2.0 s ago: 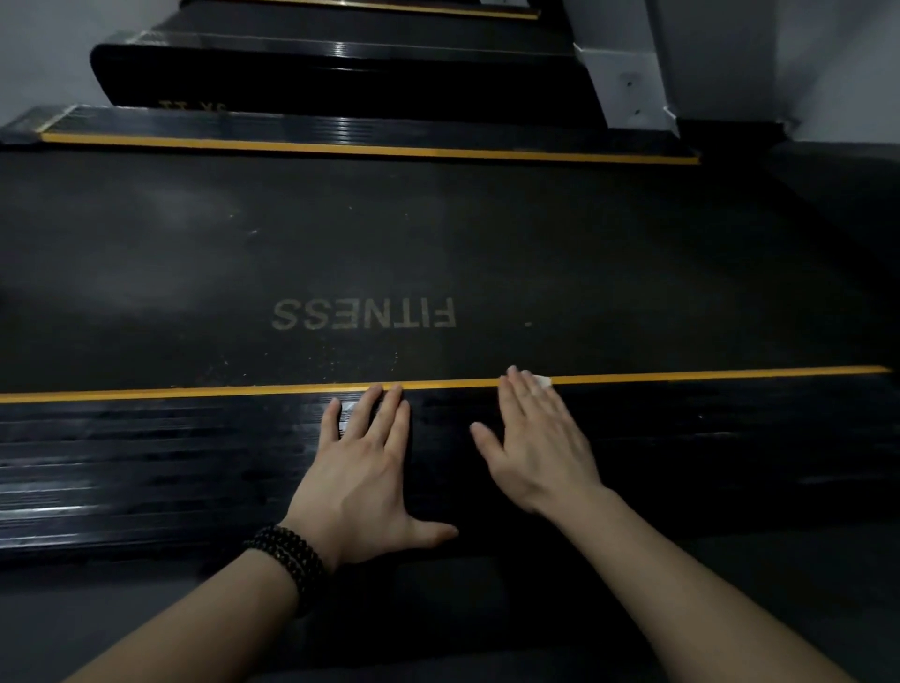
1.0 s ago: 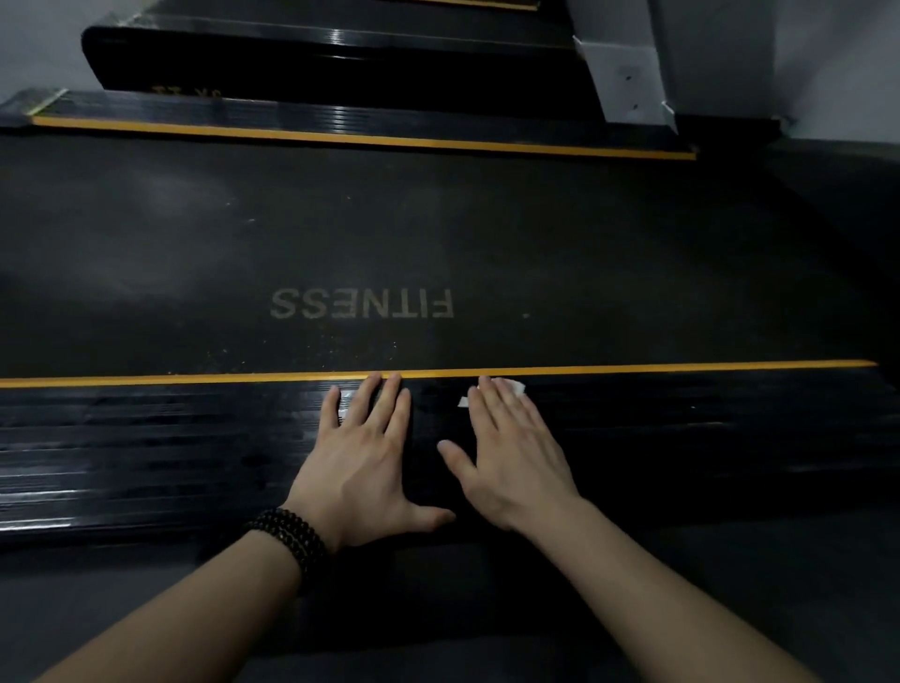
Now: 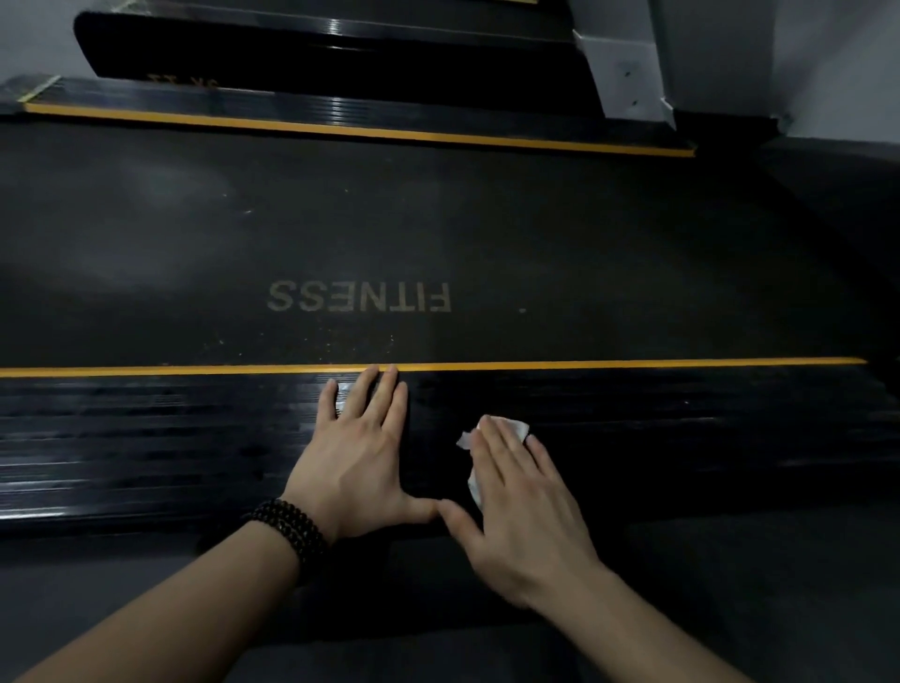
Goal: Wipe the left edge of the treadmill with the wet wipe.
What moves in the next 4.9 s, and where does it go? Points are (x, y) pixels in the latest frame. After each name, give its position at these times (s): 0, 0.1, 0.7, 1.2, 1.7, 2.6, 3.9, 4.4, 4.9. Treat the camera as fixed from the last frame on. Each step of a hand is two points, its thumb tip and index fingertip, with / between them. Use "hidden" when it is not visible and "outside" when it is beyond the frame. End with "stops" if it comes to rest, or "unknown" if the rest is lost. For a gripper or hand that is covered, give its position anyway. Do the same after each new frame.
white wet wipe: (498, 437) (500, 415) (489, 431) (516, 430) (547, 487) (560, 448) (570, 424) (590, 443) (578, 462)
left hand: (456, 501)/(402, 377) (453, 499)/(401, 374) (454, 498)/(402, 376) (450, 505)/(422, 381) (499, 503)/(450, 385) (521, 498)/(460, 385) (519, 496)/(460, 387) (524, 497)/(462, 384) (523, 500)/(458, 392)
right hand: (443, 501)/(474, 418) (453, 455)/(487, 389) (445, 484)/(470, 407) (478, 459)/(509, 390) (583, 469)/(566, 429) (509, 508)/(530, 431) (531, 467)/(548, 396) (535, 504)/(557, 437) (590, 484)/(558, 467)

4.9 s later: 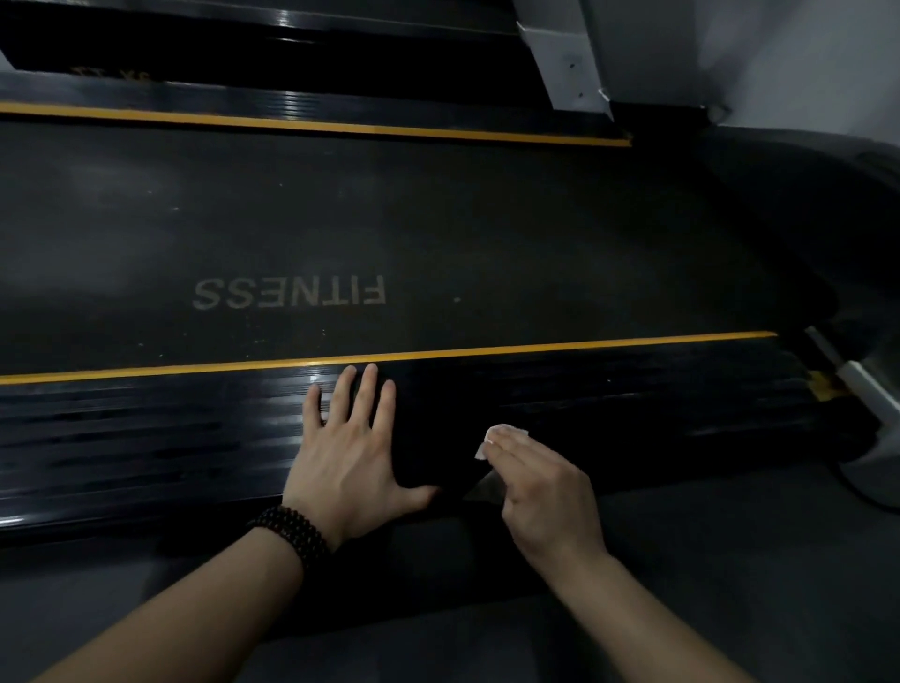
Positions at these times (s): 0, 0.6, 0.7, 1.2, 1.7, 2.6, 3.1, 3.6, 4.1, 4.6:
white wet wipe: (499, 442) (539, 386) (521, 397) (525, 430) (513, 439) (521, 408) (520, 422) (545, 431) (540, 397) (504, 373)
left hand: (445, 482)/(386, 381) (510, 479)/(454, 371) stops
right hand: (510, 462)/(482, 449) (582, 356)/(569, 342) (556, 389)/(547, 370) (496, 483)/(513, 418) (524, 515)/(506, 421) (513, 469)/(516, 372) (528, 492)/(512, 394) (562, 500)/(547, 402) (528, 460)/(533, 365) (465, 406)/(482, 353)

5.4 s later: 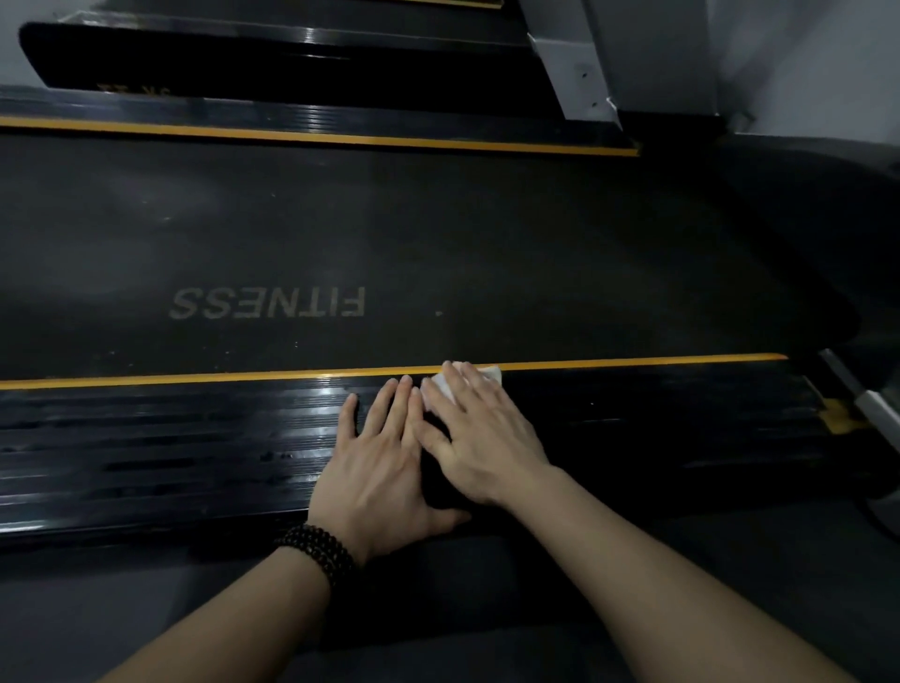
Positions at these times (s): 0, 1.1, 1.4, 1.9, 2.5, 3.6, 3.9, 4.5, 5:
white wet wipe: (464, 382) (520, 444) (541, 445) (598, 398) (563, 378) (585, 381) (582, 397) (563, 376) (537, 399)
left hand: (474, 506)/(420, 379) (476, 507)/(430, 386) (476, 505)/(430, 387) (568, 484)/(500, 372) (566, 482)/(498, 378) (567, 485)/(497, 379) (564, 481)/(497, 377) (565, 481)/(495, 376) (547, 474)/(484, 374)
right hand: (414, 422)/(425, 371) (477, 515)/(498, 417) (502, 520)/(531, 420) (571, 434)/(588, 364) (522, 409)/(537, 357) (542, 407)/(561, 356) (542, 437)/(558, 374) (521, 409)/(536, 353) (508, 448)/(508, 380)

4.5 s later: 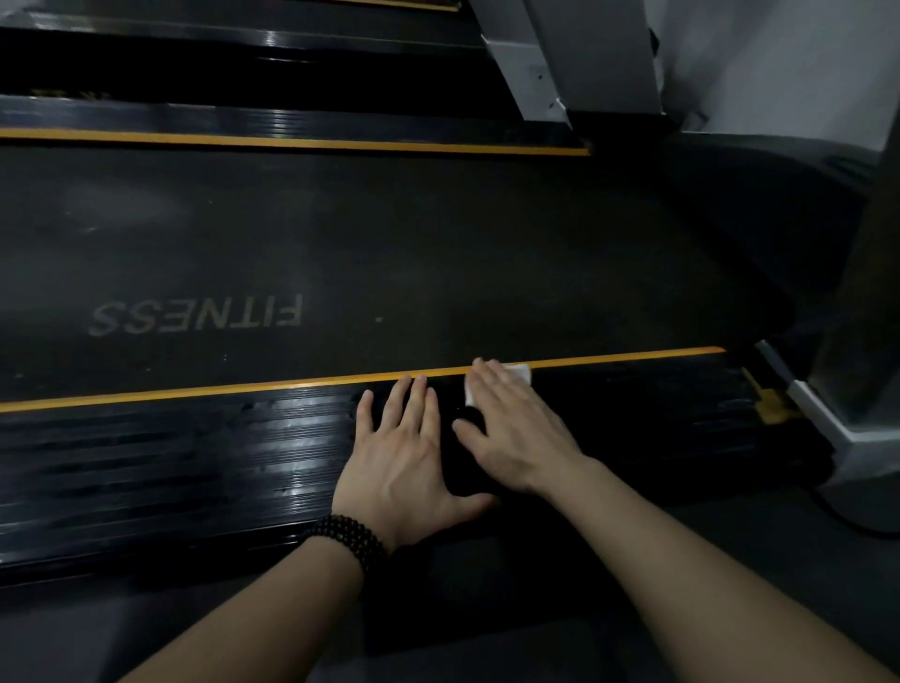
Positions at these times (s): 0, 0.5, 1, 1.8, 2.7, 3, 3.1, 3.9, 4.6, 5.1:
white wet wipe: (498, 379) (469, 405) (510, 432) (494, 441) (515, 443) (561, 404) (568, 422) (589, 423) (605, 412) (563, 383)
left hand: (495, 487)/(430, 382) (476, 481)/(418, 380) (486, 503)/(442, 387) (492, 498)/(446, 389) (498, 502)/(465, 393) (560, 485)/(488, 381) stops
right hand: (454, 415)/(472, 356) (439, 457)/(441, 385) (465, 500)/(481, 417) (460, 502)/(464, 428) (521, 478)/(489, 449) (572, 432)/(556, 399) (544, 441)/(542, 398) (544, 453)/(560, 394) (568, 450)/(577, 391) (518, 413)/(536, 361)

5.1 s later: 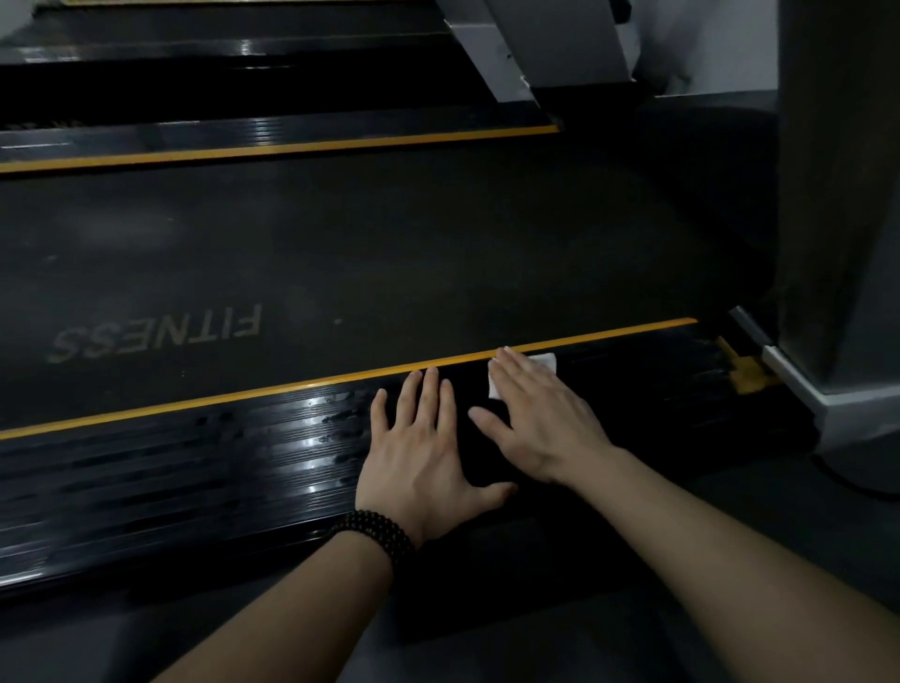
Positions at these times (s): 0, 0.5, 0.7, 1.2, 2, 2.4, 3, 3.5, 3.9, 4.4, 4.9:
white wet wipe: (519, 370) (490, 366) (540, 356) (549, 375) (558, 382) (576, 348) (600, 344) (589, 345) (593, 343) (616, 364) (658, 355)
left hand: (515, 477)/(445, 374) (517, 476)/(448, 373) (518, 478)/(445, 373) (518, 478)/(445, 373) (520, 474)/(444, 373) (530, 477)/(449, 370) (601, 460)/(525, 349) (601, 458)/(526, 350) (604, 459)/(526, 351) (610, 455)/(552, 358) (633, 422)/(579, 348)
right hand: (472, 405)/(493, 350) (449, 395)/(463, 347) (493, 377)/(515, 335) (507, 413)/(522, 353) (533, 437)/(541, 376) (537, 379)/(555, 331) (563, 384)/(577, 329) (557, 390)/(565, 336) (564, 389)/(569, 335) (598, 419)/(594, 359) (636, 405)/(636, 348)

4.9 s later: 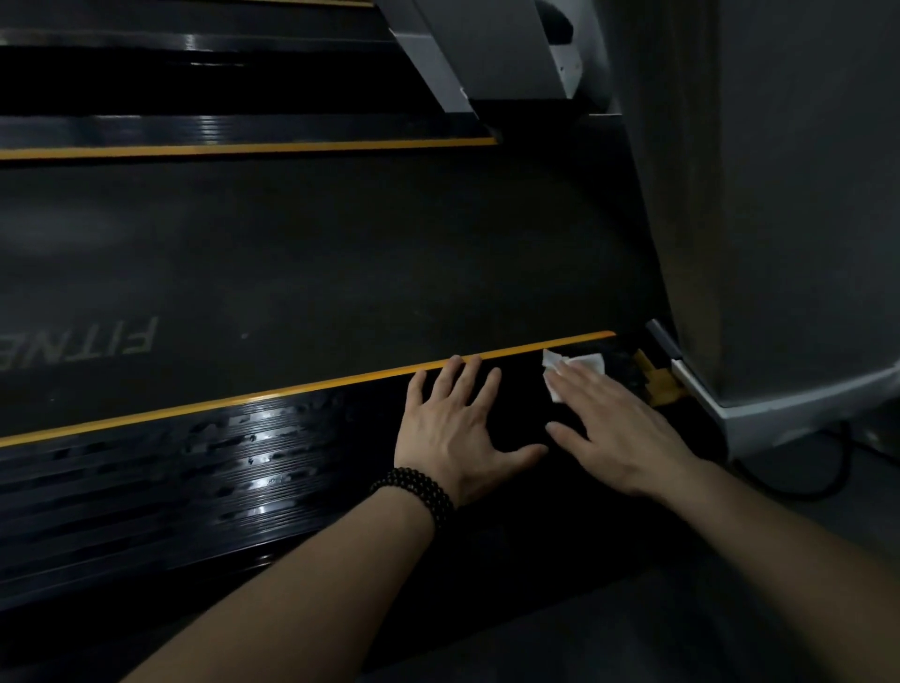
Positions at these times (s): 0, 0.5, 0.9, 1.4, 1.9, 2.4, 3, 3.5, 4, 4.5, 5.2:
white wet wipe: (571, 370) (579, 352) (586, 353) (582, 349) (552, 371) (603, 353) (609, 344) (596, 355) (621, 349) (618, 353) (618, 357)
left hand: (543, 440)/(496, 364) (543, 442)/(503, 364) (545, 442)/(496, 364) (546, 443)/(495, 364) (544, 441)/(494, 363) (547, 445)/(507, 363) (586, 433)/(538, 355) stops
right hand: (549, 422)/(552, 363) (551, 387)/(557, 343) (561, 391)/(565, 347) (547, 385)/(557, 339) (532, 419)/(531, 366) (580, 367)/(583, 341) (559, 369)/(582, 329) (563, 393)/(575, 345) (579, 377)/(605, 332) (576, 389)/(592, 340) (581, 393)/(595, 342)

